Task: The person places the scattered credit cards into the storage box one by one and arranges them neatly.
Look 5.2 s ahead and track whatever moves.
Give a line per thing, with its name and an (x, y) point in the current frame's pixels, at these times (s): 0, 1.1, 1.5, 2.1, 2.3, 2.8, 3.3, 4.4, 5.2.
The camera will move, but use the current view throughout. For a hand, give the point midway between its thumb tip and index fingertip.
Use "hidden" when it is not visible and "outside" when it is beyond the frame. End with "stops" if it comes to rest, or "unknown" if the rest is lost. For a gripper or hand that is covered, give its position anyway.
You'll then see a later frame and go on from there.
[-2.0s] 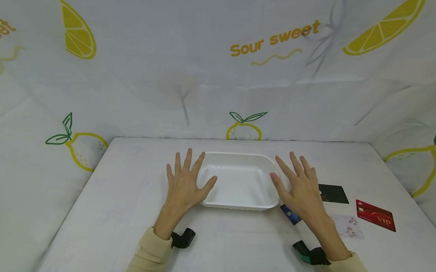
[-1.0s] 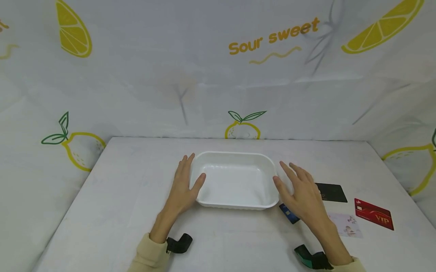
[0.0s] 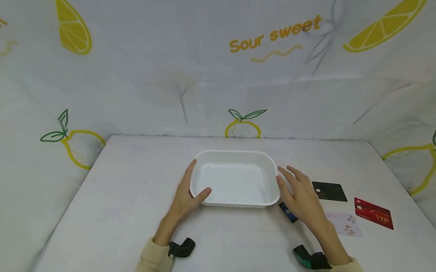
blue VIP card: (290, 212) (290, 212) (293, 206) (294, 206) (294, 206) (294, 207) (301, 200) (266, 178) (224, 170)
right hand: (284, 174) (297, 203) (302, 208) (304, 208) (303, 207) (302, 209) (310, 203) (275, 181) (232, 172)

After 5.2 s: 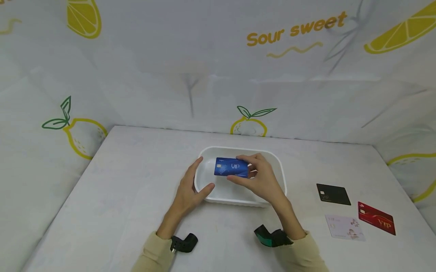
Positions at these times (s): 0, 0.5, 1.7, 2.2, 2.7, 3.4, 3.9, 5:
blue VIP card: (232, 168) (219, 169) (217, 173) stops
right hand: (238, 170) (225, 171) (223, 175) (223, 175) (227, 172) (251, 177) (283, 190) (345, 227)

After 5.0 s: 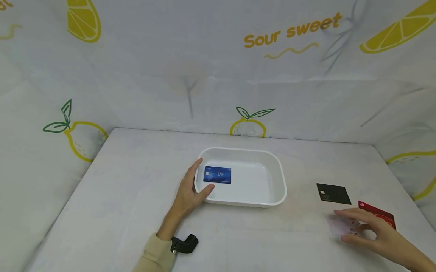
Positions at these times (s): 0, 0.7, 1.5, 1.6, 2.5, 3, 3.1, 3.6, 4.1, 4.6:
pale pink floral card: (344, 227) (345, 225) (346, 225) (346, 225) (345, 221) (336, 207) (334, 205) (305, 186) (272, 176) (255, 171)
right hand: (345, 226) (358, 229) (357, 228) (357, 229) (354, 223) (347, 210) (343, 207) (314, 190) (281, 180) (264, 174)

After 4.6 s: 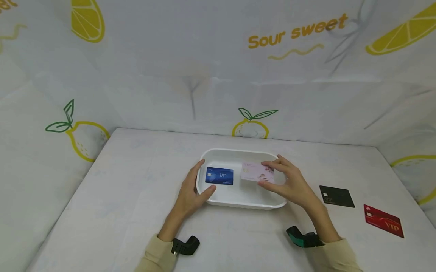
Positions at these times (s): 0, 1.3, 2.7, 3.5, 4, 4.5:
right hand: (267, 176) (259, 178) (261, 176) (279, 175) (298, 180) (318, 190)

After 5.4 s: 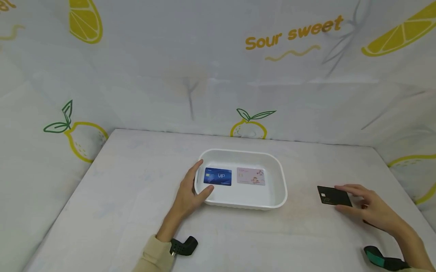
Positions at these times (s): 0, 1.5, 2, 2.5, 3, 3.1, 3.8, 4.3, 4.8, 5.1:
black VIP card: (334, 196) (336, 197) (336, 197) (337, 191) (329, 190) (327, 190) (302, 185) (280, 179) (256, 177) (245, 179)
right hand: (343, 199) (346, 199) (344, 199) (347, 195) (339, 192) (336, 192) (309, 188) (288, 182) (264, 180) (253, 182)

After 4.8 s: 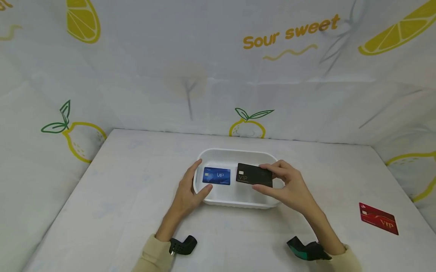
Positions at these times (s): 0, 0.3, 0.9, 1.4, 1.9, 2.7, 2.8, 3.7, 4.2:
black VIP card: (254, 175) (244, 178) (224, 186) (221, 192) stops
right hand: (262, 179) (251, 181) (231, 189) (227, 194) (225, 193) (226, 192) (226, 192) (240, 183) (261, 181)

